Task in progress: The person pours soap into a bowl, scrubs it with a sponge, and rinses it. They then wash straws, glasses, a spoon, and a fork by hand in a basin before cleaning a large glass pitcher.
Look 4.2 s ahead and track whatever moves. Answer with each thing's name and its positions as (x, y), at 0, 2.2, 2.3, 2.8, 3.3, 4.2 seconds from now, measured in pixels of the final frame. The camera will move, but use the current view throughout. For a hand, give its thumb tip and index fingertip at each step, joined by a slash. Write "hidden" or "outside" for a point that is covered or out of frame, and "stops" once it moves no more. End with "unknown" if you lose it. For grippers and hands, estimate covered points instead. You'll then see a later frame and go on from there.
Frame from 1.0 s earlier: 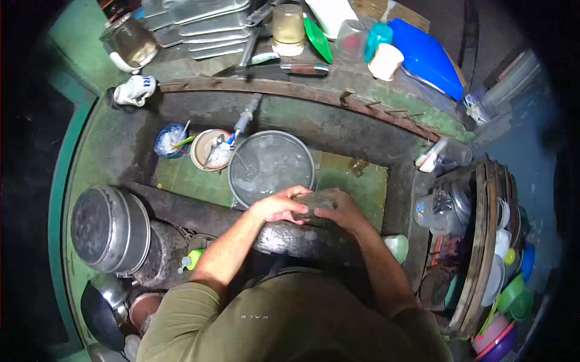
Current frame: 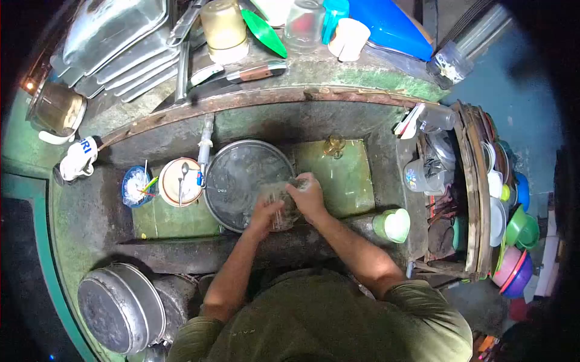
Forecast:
clear glass mug: (277, 205) (346, 203) (352, 209) (390, 223) (382, 225) (423, 236)
soapy green scrubbing sponge: (297, 185) (398, 208) (402, 208) (429, 228) (402, 222) (429, 232)
left hand: (275, 200)/(278, 193) (334, 193)/(328, 176) (342, 195)/(341, 183) (382, 214)/(382, 207) (380, 212)/(380, 212) (432, 224)/(423, 221)
right hand: (288, 187)/(295, 180) (416, 213)/(410, 201) (417, 215)/(413, 200) (423, 232)/(430, 228) (398, 244)/(396, 223) (420, 248)/(426, 236)

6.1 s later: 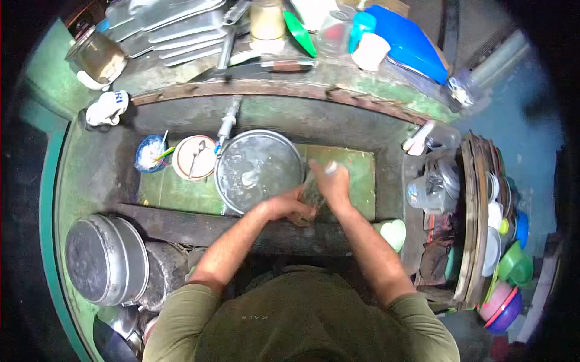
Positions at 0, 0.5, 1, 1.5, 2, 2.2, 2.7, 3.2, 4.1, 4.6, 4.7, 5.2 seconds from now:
clear glass mug: (310, 199) (345, 214) (342, 219) (278, 182) (270, 181) (271, 188) (272, 180) (239, 174) (226, 161) (219, 167) (216, 167) (235, 158)
soapy green scrubbing sponge: (326, 170) (360, 188) (367, 215) (391, 231) hidden hidden hidden hidden hidden hidden hidden hidden
left hand: (311, 211)/(316, 192) (340, 207)/(342, 201) (339, 217)/(339, 208) (286, 193)/(271, 174) (277, 193)/(269, 178) (274, 191)/(269, 180) (275, 179)/(266, 169) (236, 158)/(248, 162) (219, 164)/(221, 155) (212, 160)/(221, 158) (210, 163)/(218, 160) (230, 159)/(227, 145)
right hand: (316, 162)/(324, 176) (352, 192)/(360, 183) (372, 209)/(370, 204) (386, 226)/(394, 224) (276, 181)/(282, 181) (282, 178)/(282, 181) (281, 165)/(277, 168) (242, 164)/(246, 162) (233, 148)/(232, 153) (224, 162)/(226, 155) (209, 170)/(208, 164) (253, 147)/(245, 152)

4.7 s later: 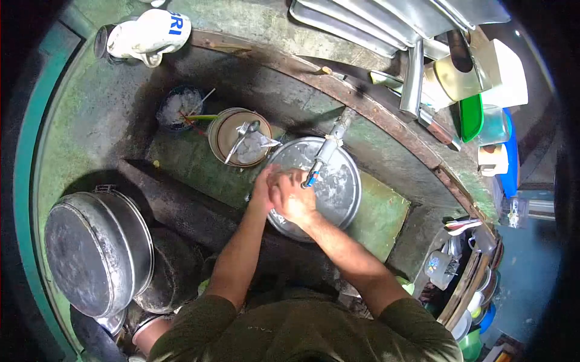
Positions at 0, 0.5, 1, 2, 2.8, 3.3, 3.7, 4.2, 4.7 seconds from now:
clear glass mug: (285, 186) (313, 183) (297, 181) (295, 204) (498, 251) (483, 239) stops
clear glass mug: hidden hidden hidden hidden hidden hidden hidden (297, 173) (304, 201)
left hand: (270, 165)/(279, 165) (311, 186)/(307, 161) (295, 176)/(296, 161) (279, 191)/(290, 186) (339, 273)/(339, 262) (301, 187)/(297, 171) (289, 166)/(297, 159) (301, 177)/(300, 171) (291, 184)/(304, 188)
right hand: (278, 188)/(279, 180) (334, 175)/(321, 176) (310, 194)/(313, 179) (302, 201)/(304, 198) (493, 253)/(490, 251) (455, 244)/(452, 239) (400, 256)/(392, 256) (376, 227)/(367, 227) (319, 197)/(320, 189)

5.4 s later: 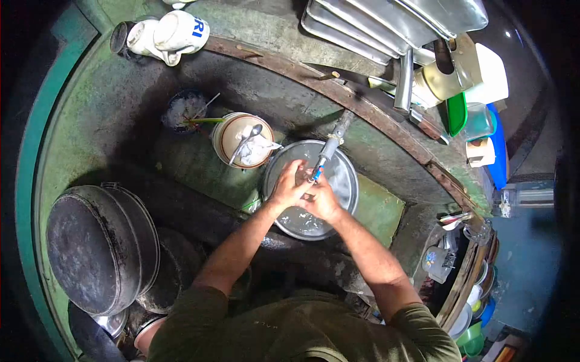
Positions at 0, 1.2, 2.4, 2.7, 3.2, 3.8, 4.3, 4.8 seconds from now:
clear glass mug: (305, 184) (287, 184) (313, 204) (381, 242) (481, 221) (472, 224) stops
clear glass mug: hidden hidden hidden hidden hidden hidden (316, 202) (308, 187)
left hand: (307, 179)/(304, 165) (269, 178)/(290, 171) (291, 191)/(304, 189) (361, 249)/(361, 238) (323, 243)/(323, 239) (295, 205)/(298, 195) (306, 180)/(305, 182) (317, 183)/(306, 170)
right hand: (293, 202)/(303, 195) (273, 177)/(285, 163) (314, 203)/(315, 201) (393, 236)/(384, 231) (477, 222)/(477, 216) (422, 245)/(412, 240) (354, 205)/(349, 204) (308, 199)/(314, 178)

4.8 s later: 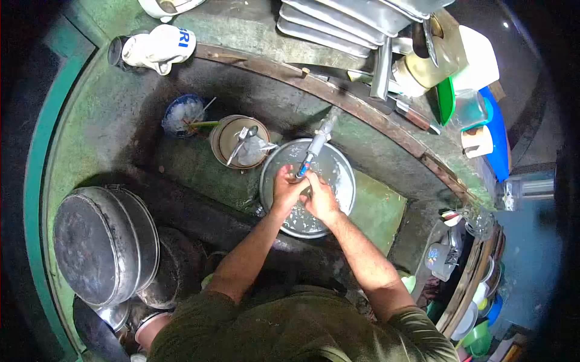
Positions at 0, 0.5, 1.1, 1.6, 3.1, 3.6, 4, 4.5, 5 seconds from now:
clear glass mug: (299, 184) (291, 180) (281, 187) (302, 182) (490, 215) (474, 201) (472, 205) stops
left hand: (308, 179)/(298, 167) (304, 178)/(302, 175) (268, 182)/(279, 179) (299, 181)/(295, 176) (346, 264)/(347, 254) (296, 205)/(298, 188) (306, 193)/(306, 182) (304, 184)/(299, 173) (296, 178)/(301, 179)
right hand: (299, 196)/(304, 174) (288, 193)/(295, 187) (272, 174)/(287, 175) (291, 187)/(298, 178) (477, 210)/(479, 203) (460, 207)/(460, 198) (398, 247)/(388, 246) (384, 234)/(373, 234) (331, 199)/(332, 194)

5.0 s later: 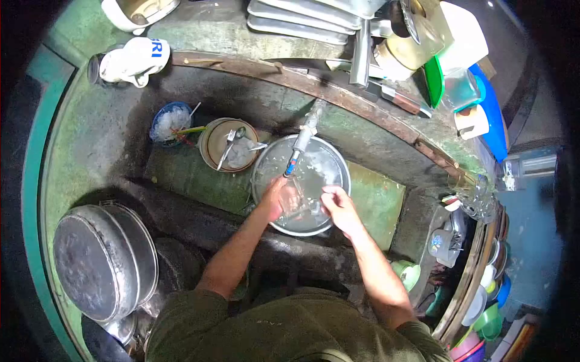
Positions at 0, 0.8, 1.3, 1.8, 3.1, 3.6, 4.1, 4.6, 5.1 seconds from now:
clear glass mug: (292, 198) (283, 177) (270, 173) (292, 184) (345, 227) (463, 192) (469, 179) (457, 180) (457, 180)
left hand: (286, 177)/(291, 177) (288, 177)/(290, 167) (261, 167)/(277, 167) (299, 175)/(300, 175) (340, 236)/(335, 214) (341, 252)/(342, 238) (303, 205)/(299, 194) (292, 200)/(290, 191) (304, 193)/(298, 175)
right hand: (323, 195)/(324, 189) (287, 195)/(287, 195) (271, 183)/(274, 179) (285, 200)/(287, 200) (362, 221)/(356, 213) (465, 196)/(456, 180) (460, 183)/(457, 170) (412, 227)/(395, 222) (339, 197)/(337, 192)

